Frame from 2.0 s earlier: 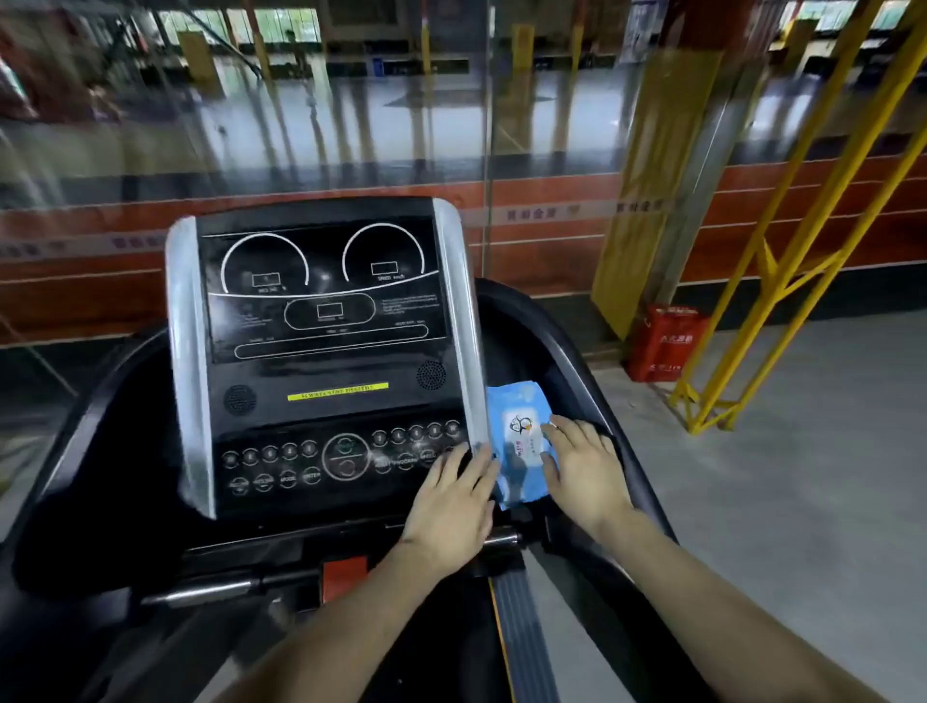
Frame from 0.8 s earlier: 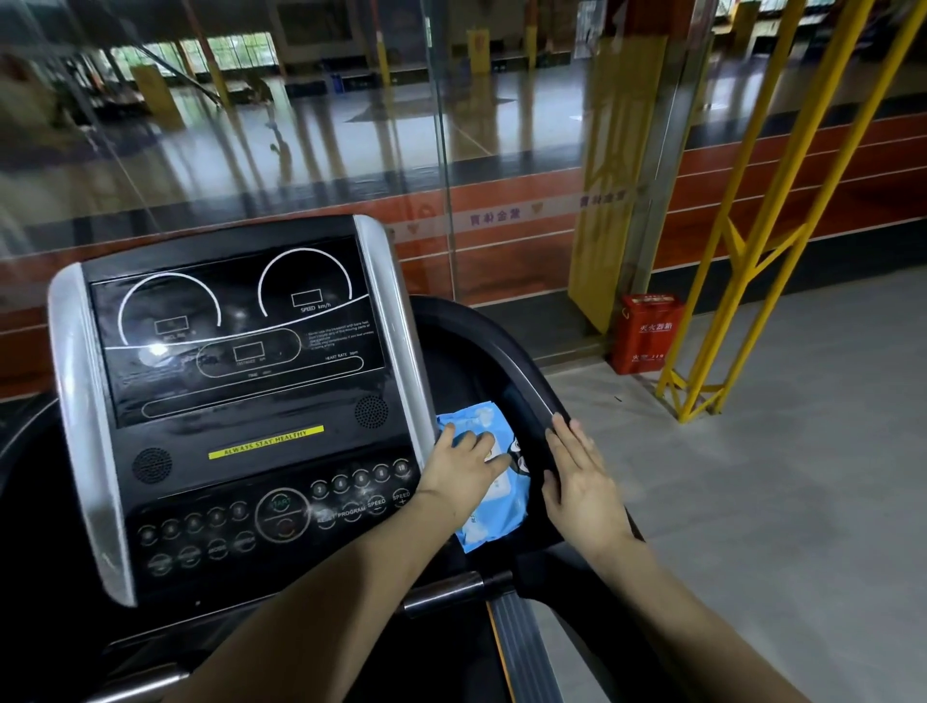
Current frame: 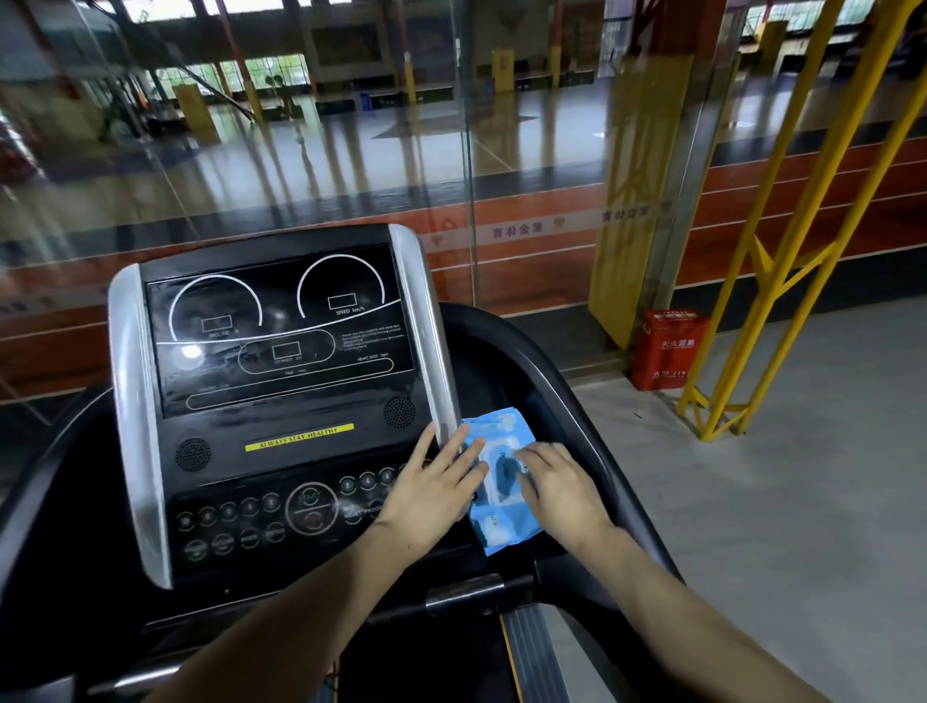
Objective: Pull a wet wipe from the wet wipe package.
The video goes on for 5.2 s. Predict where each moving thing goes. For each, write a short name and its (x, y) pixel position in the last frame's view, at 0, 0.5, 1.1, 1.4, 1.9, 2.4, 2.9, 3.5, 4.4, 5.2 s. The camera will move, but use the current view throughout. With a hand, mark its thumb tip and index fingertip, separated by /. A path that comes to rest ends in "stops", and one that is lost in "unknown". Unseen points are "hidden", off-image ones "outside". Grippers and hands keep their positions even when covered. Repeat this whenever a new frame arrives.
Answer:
white wet wipe: hidden hidden hidden hidden hidden hidden hidden hidden (503, 473) (546, 472)
left hand: (462, 490)/(483, 450) (454, 492)/(472, 450) (457, 502)/(478, 453) (455, 502)/(479, 453) (455, 502)/(477, 452) (457, 507)/(476, 454) (461, 508)/(475, 455) (457, 508)/(474, 455) (456, 508)/(476, 459) (448, 503)/(474, 461)
right hand: (525, 476)/(520, 458) (510, 451)/(505, 454) (514, 495)/(513, 494) (514, 463)/(516, 474) (525, 471)/(516, 469) (511, 469)/(506, 446) (515, 460)/(509, 469) (514, 469)/(509, 455) (517, 471)/(511, 477) (550, 435)/(530, 432)

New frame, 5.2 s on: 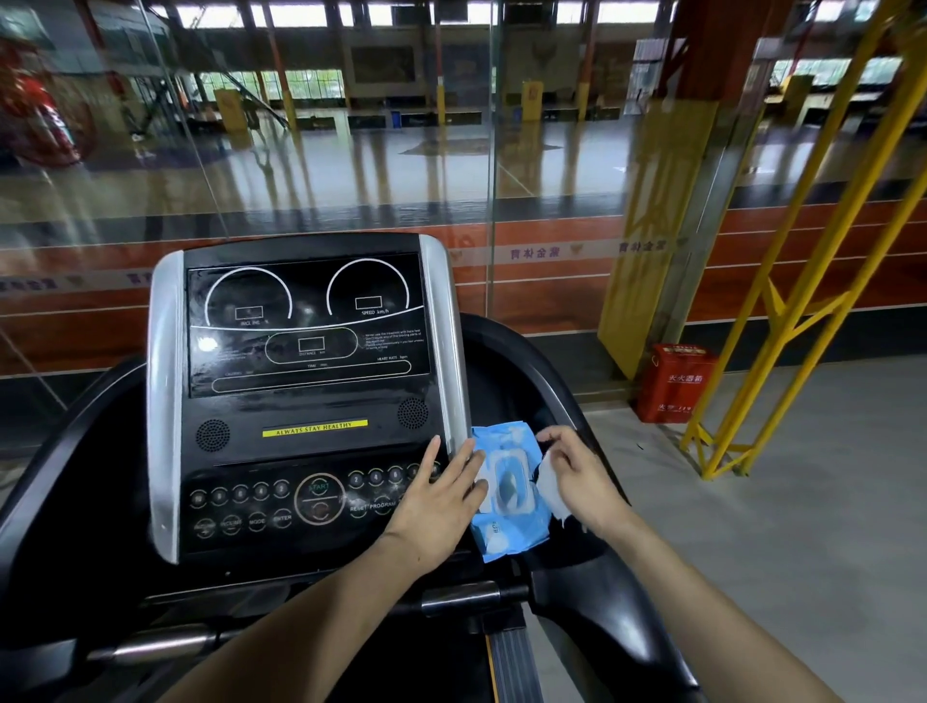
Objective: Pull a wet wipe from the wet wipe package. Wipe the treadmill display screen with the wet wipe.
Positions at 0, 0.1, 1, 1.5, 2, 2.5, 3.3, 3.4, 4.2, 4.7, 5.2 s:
blue wet wipe package with flip lid: (508, 488) (508, 488) (505, 486) (509, 488) (513, 487) (516, 491) (515, 483) (516, 485) (483, 450) stops
white wet wipe: (550, 484) (547, 477) (550, 469) (552, 465) (572, 483) (578, 485) (566, 472) (557, 468) (269, 372) (217, 305) (186, 278)
left hand: (451, 507)/(481, 468) (453, 507)/(484, 469) (460, 512)/(483, 470) (452, 517)/(476, 494) (464, 501)/(520, 467) (479, 510)/(513, 474) (507, 508)/(524, 472) (504, 498)/(517, 464) (218, 426)/(230, 395) (161, 377)/(172, 340) (167, 346)/(170, 300)
right hand: (557, 449)/(538, 444) (528, 467)/(531, 471) (507, 454)/(530, 443) (534, 454)/(550, 460) (569, 438)/(573, 446) (584, 445)/(585, 448) (572, 459)/(576, 442) (562, 452)/(570, 433) (274, 346)/(264, 339) (220, 294)/(201, 291) (193, 289)/(191, 286)

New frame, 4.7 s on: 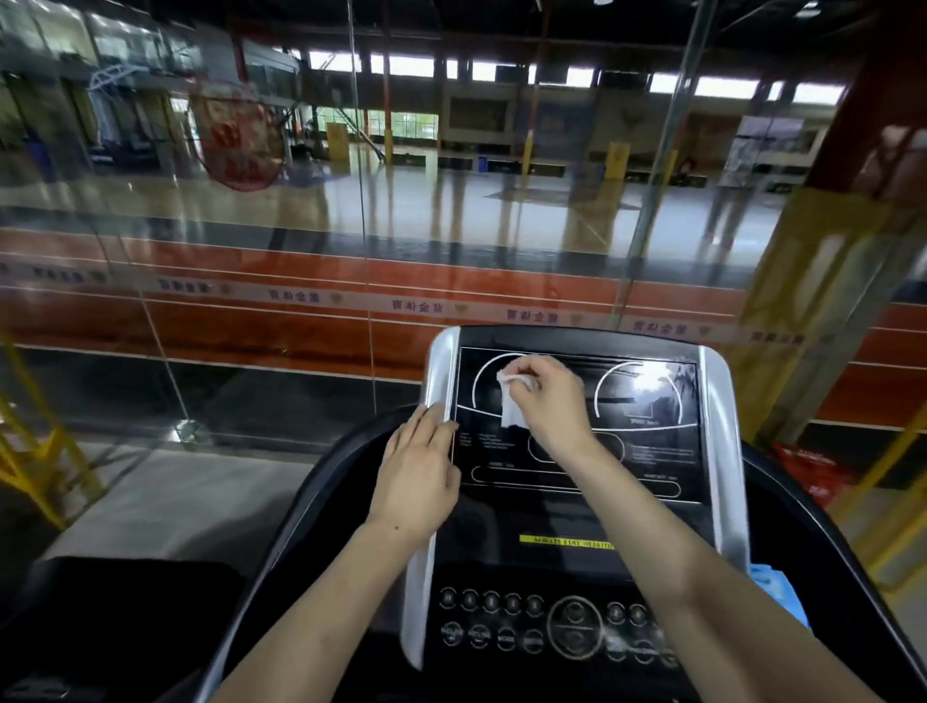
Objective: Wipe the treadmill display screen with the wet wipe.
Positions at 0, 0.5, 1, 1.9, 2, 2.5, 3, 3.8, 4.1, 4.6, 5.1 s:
white wet wipe: (513, 399) (469, 359) (471, 357) (467, 365) (471, 353) (486, 358) (502, 371) (469, 374) (453, 472) (455, 476) (464, 478)
left hand: (444, 462)/(452, 422) (446, 427)/(445, 376) (446, 432)/(446, 380) (441, 428)/(445, 380) (442, 430)/(444, 381) (447, 434)/(444, 386) (445, 437)/(444, 388) (428, 457)/(431, 400) (430, 461)/(430, 406) (430, 459)/(429, 405) (431, 447)/(431, 397)
right hand: (515, 386)/(502, 382) (476, 372)/(471, 367) (486, 365)/(479, 357) (477, 372)/(472, 369) (486, 362)/(475, 353) (501, 368)/(495, 360) (518, 383)/(508, 374) (478, 373)/(472, 374) (456, 469)/(454, 471) (462, 475)/(458, 477) (467, 480)/(466, 482)

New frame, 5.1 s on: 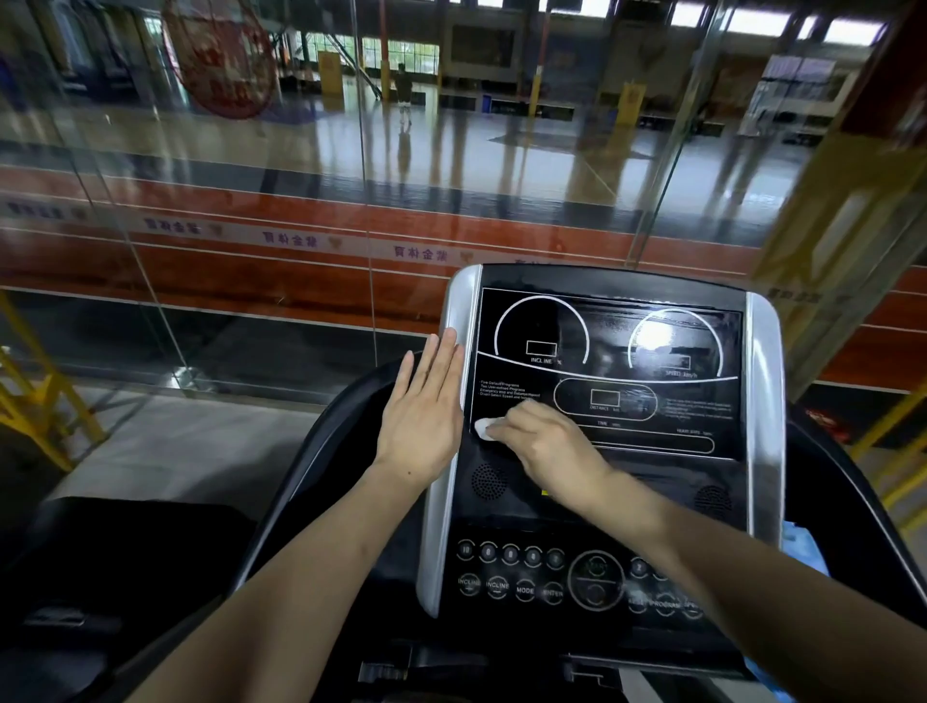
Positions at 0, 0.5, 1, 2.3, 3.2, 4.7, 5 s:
white wet wipe: (487, 428) (505, 416) (527, 382) (543, 408) (585, 336) (725, 320) (626, 310)
left hand: (450, 395)/(450, 341) (462, 375)/(458, 322) (469, 368)/(461, 317) (482, 374)/(474, 326) (504, 375)/(506, 330) (569, 333)/(566, 292) (580, 326)/(570, 292)
right hand: (491, 430)/(488, 432) (513, 413)/(505, 410) (541, 389)/(527, 379) (554, 412)/(541, 402) (600, 338)/(587, 336) (745, 344)/(731, 341) (631, 324)/(626, 329)

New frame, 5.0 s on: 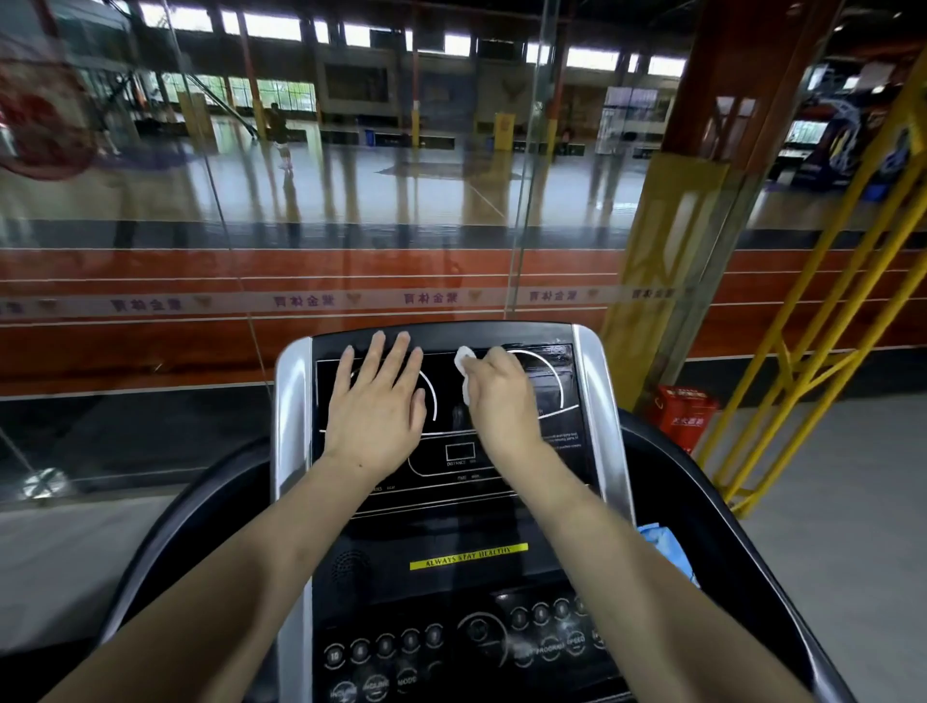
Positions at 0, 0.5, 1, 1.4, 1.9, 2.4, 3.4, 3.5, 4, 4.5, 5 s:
white wet wipe: (465, 362) (446, 377) (435, 387) (526, 377) (569, 390) (531, 390) (518, 409) (439, 423) (436, 428) (446, 448) (567, 452)
left hand: (419, 389)/(410, 351) (410, 398)/(400, 355) (403, 398)/(398, 354) (410, 400)/(400, 354) (412, 401)/(401, 354) (414, 399)/(402, 353) (389, 454)/(388, 403) (390, 456)/(391, 405) (393, 466)/(392, 411) (405, 469)/(406, 416) (440, 468)/(442, 415)
right hand: (471, 376)/(468, 380) (454, 394)/(445, 387) (449, 410)/(438, 393) (533, 398)/(523, 382) (579, 403)/(577, 398) (542, 397)/(533, 402) (513, 416)/(511, 437) (446, 438)/(428, 440) (445, 447)/(430, 450) (451, 462)/(443, 469) (580, 465)/(572, 453)

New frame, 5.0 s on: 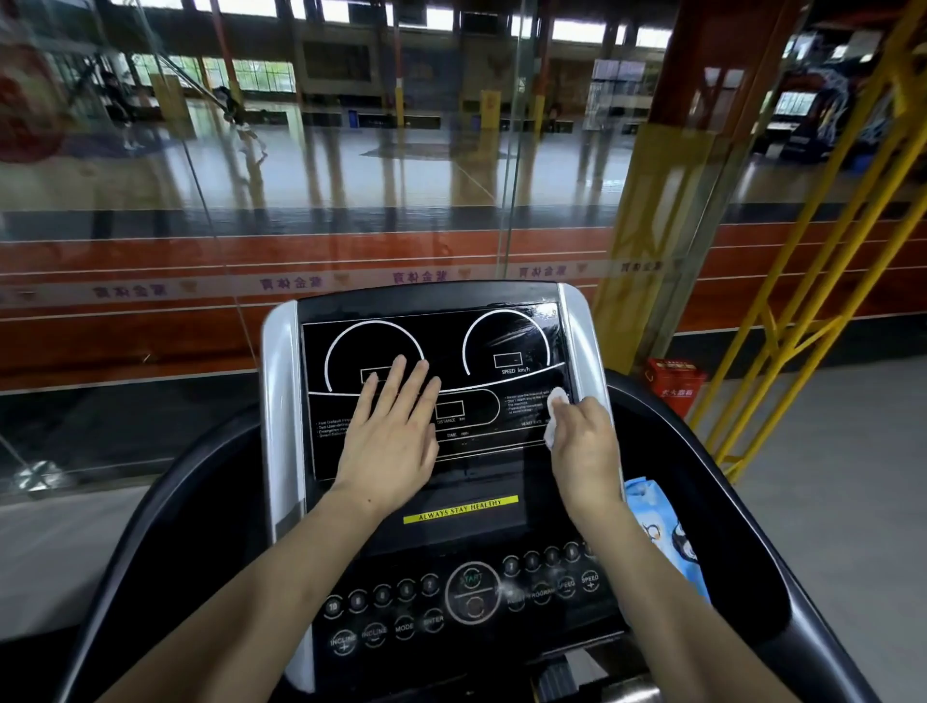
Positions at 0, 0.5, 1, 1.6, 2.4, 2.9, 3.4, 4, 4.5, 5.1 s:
white wet wipe: (555, 409) (559, 403) (563, 417) (562, 415) (443, 442) (442, 445) (467, 441) (367, 449) (426, 484) (416, 500)
left hand: (429, 426)/(430, 375) (443, 416)/(443, 370) (441, 434)/(442, 386) (418, 455)/(419, 404) (387, 480)/(387, 428) (354, 491)/(355, 439) (334, 495)/(332, 442) (316, 502)/(313, 448) (350, 488)/(349, 467) (401, 502)/(391, 480)
right hand: (567, 420)/(560, 410) (562, 404)/(574, 418) (554, 421)/(541, 437) (586, 421)/(565, 417) (458, 456)/(448, 444) (446, 454)/(451, 475) (480, 460)/(472, 454) (380, 473)/(378, 454) (434, 473)/(424, 470) (441, 479)/(415, 483)

